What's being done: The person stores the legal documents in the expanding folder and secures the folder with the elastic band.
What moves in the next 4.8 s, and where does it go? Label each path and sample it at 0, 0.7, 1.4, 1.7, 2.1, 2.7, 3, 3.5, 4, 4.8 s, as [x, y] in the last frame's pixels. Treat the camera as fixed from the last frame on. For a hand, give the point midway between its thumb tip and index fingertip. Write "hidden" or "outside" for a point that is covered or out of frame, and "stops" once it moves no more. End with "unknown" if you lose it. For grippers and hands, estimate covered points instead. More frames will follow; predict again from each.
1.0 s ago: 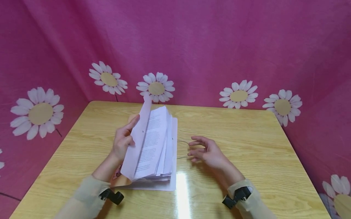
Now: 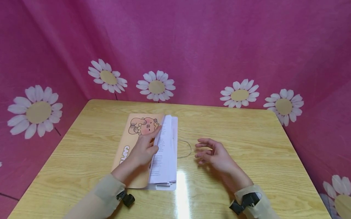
thin elastic band loop: [187, 149] [187, 149] [187, 149] [187, 149] [187, 149] [186, 147] [184, 147] [180, 147] [177, 147] [171, 144]
left hand: [161, 134] [174, 143] [169, 144] [156, 144] [149, 147] stops
right hand: [200, 145] [197, 146] [197, 145] [198, 144] [196, 145] [189, 146] [185, 144] [181, 143] [176, 143] [171, 141]

